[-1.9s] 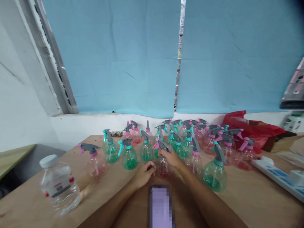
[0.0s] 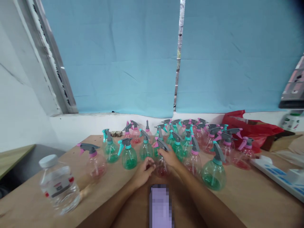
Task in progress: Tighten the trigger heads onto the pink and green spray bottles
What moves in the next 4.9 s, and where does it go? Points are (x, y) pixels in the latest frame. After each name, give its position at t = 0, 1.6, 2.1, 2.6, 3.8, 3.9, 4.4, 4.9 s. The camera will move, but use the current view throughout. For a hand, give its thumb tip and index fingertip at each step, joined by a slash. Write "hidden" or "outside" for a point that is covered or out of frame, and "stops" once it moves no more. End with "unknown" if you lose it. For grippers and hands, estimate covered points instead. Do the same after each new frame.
pink spray bottle: (162, 161) (116, 168) stops
green spray bottle: (146, 148) (147, 148) (147, 150) (155, 156) (159, 159) (159, 159) (160, 161) (160, 162)
right hand: (159, 150)/(156, 149) (145, 146)/(149, 142) (146, 147)/(149, 143) (153, 152)/(154, 148) (153, 150)/(150, 147) (154, 149)/(150, 146) (156, 152)/(151, 149) (155, 153)/(151, 149)

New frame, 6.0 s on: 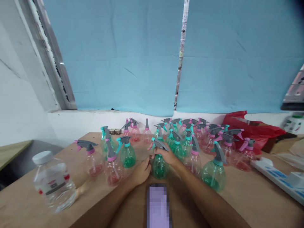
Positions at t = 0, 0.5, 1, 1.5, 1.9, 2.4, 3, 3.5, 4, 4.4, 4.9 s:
green spray bottle: (159, 161) (159, 161) (159, 161) (159, 162) (156, 158) (149, 152) (148, 150) (149, 147) (146, 146) (142, 144) (142, 144)
green spray bottle: (160, 137) (160, 137) (160, 137) (160, 137) (160, 137) (160, 137) (160, 137) (161, 142) (160, 143) (159, 145) (158, 155)
left hand: (150, 164)/(154, 160) (150, 164)/(154, 160) (149, 164)/(154, 161) (150, 165)/(155, 162) (151, 163)/(153, 154) (149, 163)/(146, 147) (148, 158)/(143, 146) (153, 164)/(154, 154) (153, 168)/(156, 154) (153, 168)/(153, 154) (157, 168)/(153, 152)
right hand: (155, 152)/(151, 148) (155, 152)/(152, 150) (154, 152)/(150, 147) (155, 151)/(151, 148) (151, 147)/(153, 140) (145, 156)/(151, 141) (156, 151)/(155, 140) (157, 151)/(156, 137) (160, 151)/(156, 139) (157, 148)/(155, 143) (154, 144)/(157, 136)

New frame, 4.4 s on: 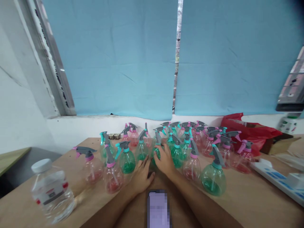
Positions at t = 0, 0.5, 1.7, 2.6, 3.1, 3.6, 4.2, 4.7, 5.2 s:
green spray bottle: (158, 150) (157, 160) (159, 168) (159, 168) (159, 168) (159, 168) (162, 165) stops
left hand: (153, 173)/(153, 159) (157, 173)/(152, 157) (152, 164)/(156, 159) (153, 165)/(157, 159) (153, 165)/(158, 160) (152, 164)/(157, 163) (150, 175)/(148, 177) stops
right hand: (157, 152)/(155, 147) (153, 148)/(157, 140) (153, 156)/(147, 153) (154, 157)/(147, 153) (154, 157)/(150, 155) (154, 156)/(149, 153) (157, 152)/(154, 152) (156, 153)/(151, 149) (157, 156)/(152, 154)

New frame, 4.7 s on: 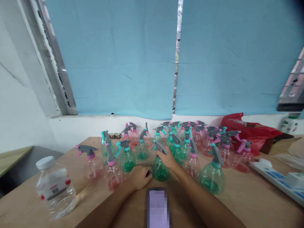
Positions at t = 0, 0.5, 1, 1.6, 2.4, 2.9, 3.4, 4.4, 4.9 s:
green spray bottle: (161, 164) (161, 166) (161, 164) (158, 156) (157, 143) stops
green spray bottle: (177, 151) (177, 151) (177, 151) (177, 151) (177, 151) (174, 153) (161, 165) (157, 167) (161, 163)
right hand: (157, 152)/(151, 148) (157, 154)/(152, 153) (156, 152)/(152, 148) (157, 153)/(160, 142) (171, 135)/(171, 124) (170, 139)/(170, 136) (161, 150)/(165, 152) (151, 155)/(147, 150) (155, 152)/(152, 150)

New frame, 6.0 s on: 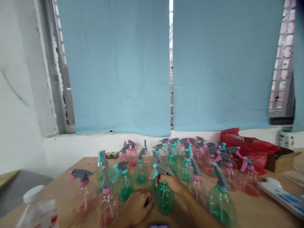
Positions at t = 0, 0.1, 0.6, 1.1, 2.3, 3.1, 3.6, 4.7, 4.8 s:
green spray bottle: (164, 192) (164, 193) (163, 193) (162, 194) (162, 194) (166, 189) (169, 188) (170, 177) (169, 177)
right hand: (160, 180)/(153, 176) (160, 181)/(156, 180) (159, 181)/(150, 176) (159, 181)/(152, 176) (158, 181)/(153, 179) (162, 176)/(155, 171) (164, 172)/(158, 170) (167, 163)/(169, 157) (166, 164)/(171, 156)

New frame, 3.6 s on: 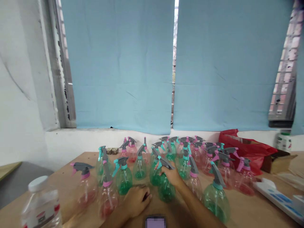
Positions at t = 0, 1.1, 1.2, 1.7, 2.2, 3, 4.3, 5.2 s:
green spray bottle: (166, 182) (168, 173) (168, 172) (171, 170) stops
pink spray bottle: (193, 182) (193, 182) (193, 182) (193, 182) (193, 182) (169, 190) (159, 188) (162, 185)
right hand: (162, 168)/(156, 166) (166, 160)/(167, 154) (165, 160)/(170, 153) (179, 143)/(178, 144) (187, 154)/(187, 151) (166, 167)/(161, 166) (152, 174)/(148, 171) (157, 173)/(152, 168)

